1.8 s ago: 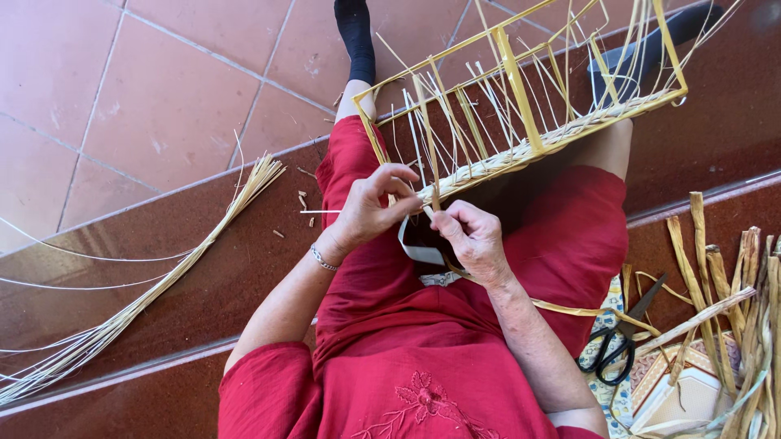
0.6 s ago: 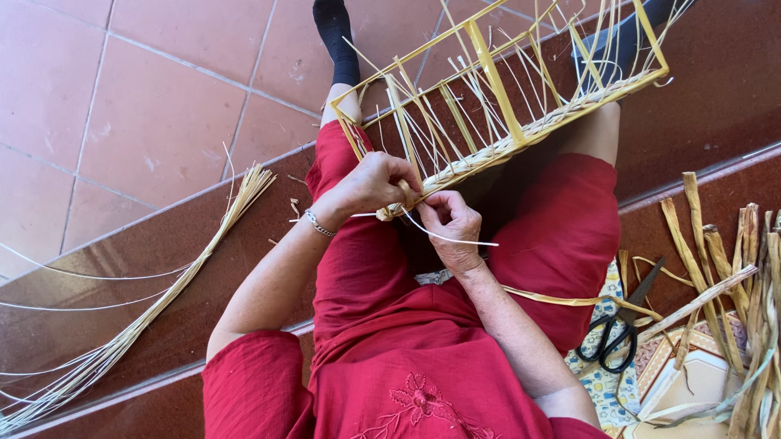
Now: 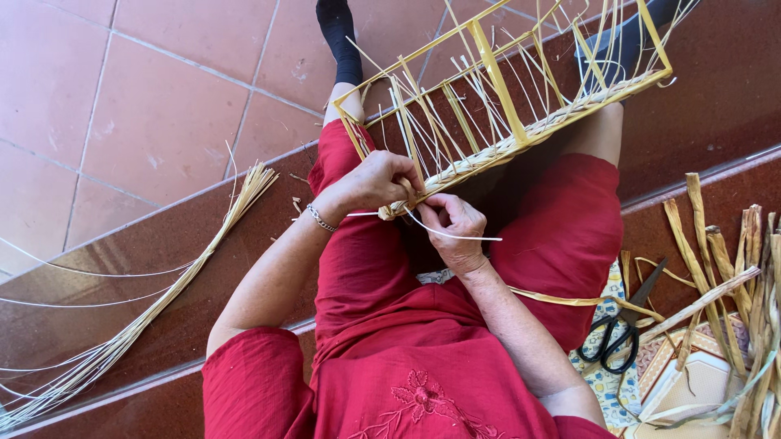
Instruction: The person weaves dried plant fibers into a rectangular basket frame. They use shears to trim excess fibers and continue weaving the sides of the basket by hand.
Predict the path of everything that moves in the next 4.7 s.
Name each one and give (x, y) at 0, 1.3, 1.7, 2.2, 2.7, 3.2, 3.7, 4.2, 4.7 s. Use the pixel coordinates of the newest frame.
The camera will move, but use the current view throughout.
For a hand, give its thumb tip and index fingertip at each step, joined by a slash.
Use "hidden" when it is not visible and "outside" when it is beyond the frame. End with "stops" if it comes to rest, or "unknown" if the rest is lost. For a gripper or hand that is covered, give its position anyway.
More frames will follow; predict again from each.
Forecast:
left hand: (404, 187)/(417, 187) (417, 216)/(424, 182) (414, 206)/(412, 198) (409, 198)/(408, 189) (419, 182)/(428, 163) (417, 181)/(424, 170) (422, 191)/(425, 185) stops
right hand: (421, 201)/(432, 200) (454, 216)/(456, 217) (477, 218)/(470, 225) (418, 200)/(417, 201) (434, 205)/(438, 204) stops

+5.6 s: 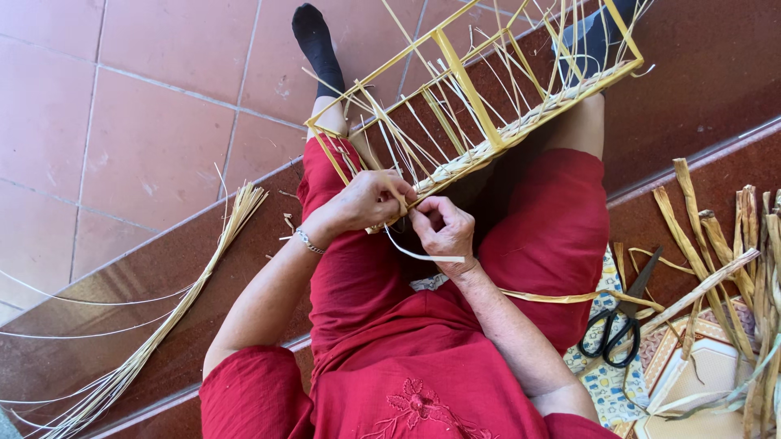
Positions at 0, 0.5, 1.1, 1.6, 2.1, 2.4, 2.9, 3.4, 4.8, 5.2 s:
left hand: (401, 205)/(412, 195) (394, 190)/(396, 195) (357, 208)/(376, 168) (405, 203)/(407, 188) (401, 183)/(390, 156) (395, 189)/(401, 176) (400, 193)/(403, 183) (403, 193)/(406, 188) (411, 192)/(407, 191) (411, 184)/(411, 177)
right hand: (416, 209)/(424, 209) (448, 221)/(449, 221) (423, 191)/(423, 188) (416, 179)/(422, 178) (426, 195)/(429, 191) (417, 200)/(425, 198) (416, 199)/(424, 200) (412, 205)/(422, 199) (426, 186)/(424, 185) (433, 194)/(438, 191)

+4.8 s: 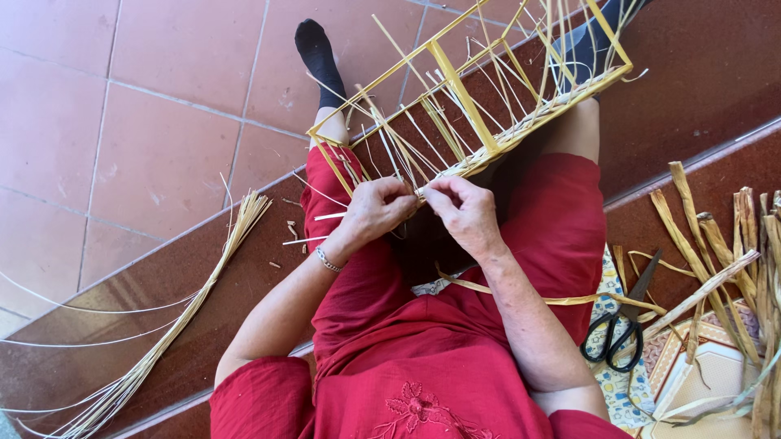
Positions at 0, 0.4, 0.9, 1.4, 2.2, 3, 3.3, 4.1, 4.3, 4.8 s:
yellow rectangular basket frame with woven fibers: (470, 107) (468, 107) (468, 107) (465, 108) (471, 109) (447, 100) (441, 93) (450, 89) (468, 105) (468, 105)
left hand: (414, 199)/(410, 198) (414, 191)/(414, 185) (423, 196)/(421, 188) (414, 199)/(418, 193) (424, 198)/(422, 192) (350, 268)/(350, 261) (352, 237)/(358, 215) (335, 241)/(329, 224) (327, 249)/(317, 229) (389, 259)/(394, 243)
right hand: (429, 193)/(427, 192) (436, 201)/(440, 199) (429, 199)/(436, 199) (427, 196)/(434, 198) (429, 206)/(437, 209) (425, 207)/(427, 217) (408, 221)/(413, 226) (409, 245)/(412, 246) (436, 275)/(440, 260) (480, 262)/(476, 251)

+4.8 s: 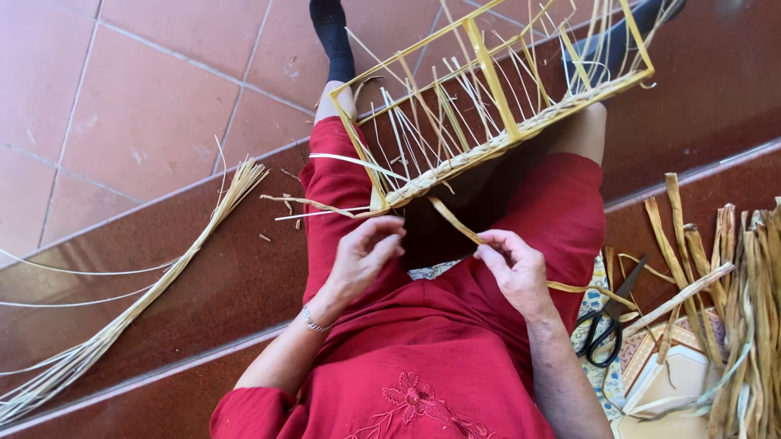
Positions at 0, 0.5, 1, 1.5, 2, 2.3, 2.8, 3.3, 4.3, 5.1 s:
yellow rectangular basket frame with woven fibers: (494, 93) (494, 93) (494, 93) (494, 93) (489, 106) (488, 107) (486, 111) (487, 105) (485, 99) (486, 105)
long flat dried fiber strip: (555, 285) (557, 288) (555, 292) (547, 298) (547, 290) (548, 291) (549, 292) (547, 291) (530, 281) (462, 232)
left hand: (395, 239)/(400, 224) (436, 241)/(429, 227) (429, 247)/(444, 246) (450, 267)/(451, 251) (423, 192)/(428, 187) (429, 196)/(432, 186) (426, 197)/(428, 191) (416, 184)/(416, 182) (432, 187)/(428, 181) (433, 197)/(422, 188)
right hand: (485, 251)/(482, 240) (484, 279)/(483, 274) (485, 279)/(481, 268) (453, 233)/(452, 225) (437, 205)/(436, 203) (430, 203)/(432, 202) (431, 203)/(429, 202) (438, 209)/(437, 206) (661, 362)/(645, 351) (482, 263)/(488, 277)

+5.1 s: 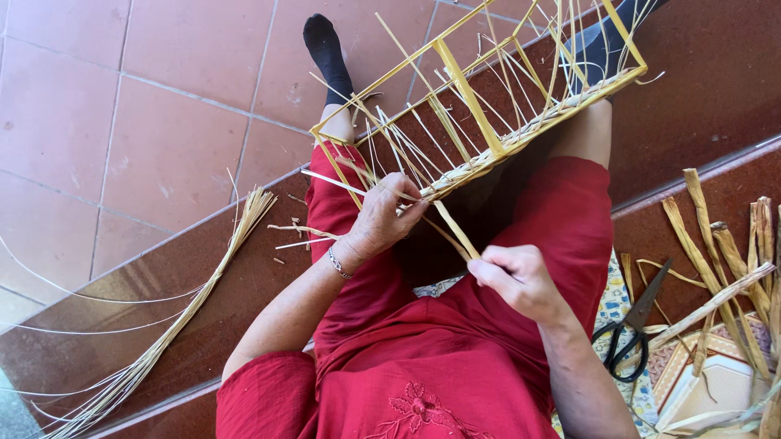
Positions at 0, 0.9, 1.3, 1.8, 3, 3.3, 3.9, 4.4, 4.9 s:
long flat dried fiber strip: (461, 237) (436, 240) (410, 219) (416, 214) (486, 225) (534, 252) (554, 249) stops
left hand: (426, 204)/(412, 196) (417, 210)/(422, 199) (414, 180)/(415, 173) (427, 199)/(419, 189) (428, 204)/(420, 180) (424, 204)/(419, 198) (424, 214)/(425, 198) stops
right hand: (475, 268)/(484, 283) (434, 205)/(435, 197) (436, 206)/(442, 205) (434, 207)/(441, 204) (560, 266)/(564, 273) (651, 313)/(653, 326) (720, 302)/(754, 271) (470, 225)/(481, 227) (486, 212)/(495, 213)

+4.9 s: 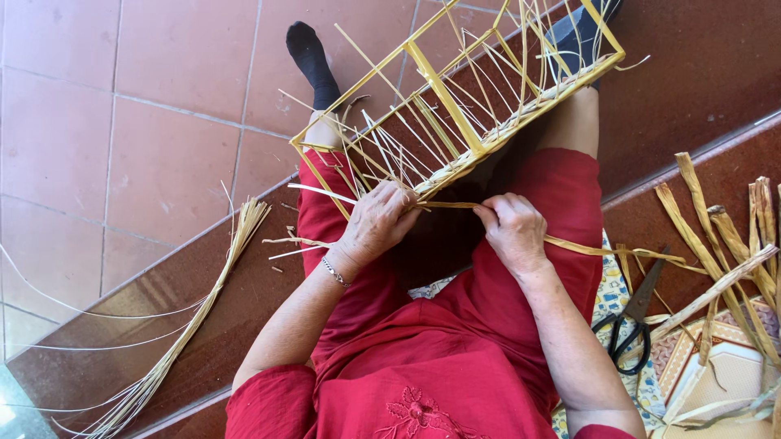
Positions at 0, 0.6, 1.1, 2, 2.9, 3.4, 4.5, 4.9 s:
long flat dried fiber strip: (552, 240) (532, 268) (539, 287) (431, 236) (406, 225) (412, 225) (552, 233) (514, 218)
left hand: (417, 210)/(410, 201) (411, 202)/(403, 197) (389, 206)/(397, 196) (410, 203)/(399, 182) (424, 197)/(416, 189) (425, 197)/(427, 193) (407, 209)/(431, 199) (419, 234)/(415, 181)
right hand: (477, 207)/(486, 207) (658, 327)/(643, 322) (697, 332)/(678, 322) (439, 248)/(457, 267) (438, 200)/(447, 201) (437, 206)/(445, 202) (703, 281)/(695, 282) (540, 213)/(539, 199)

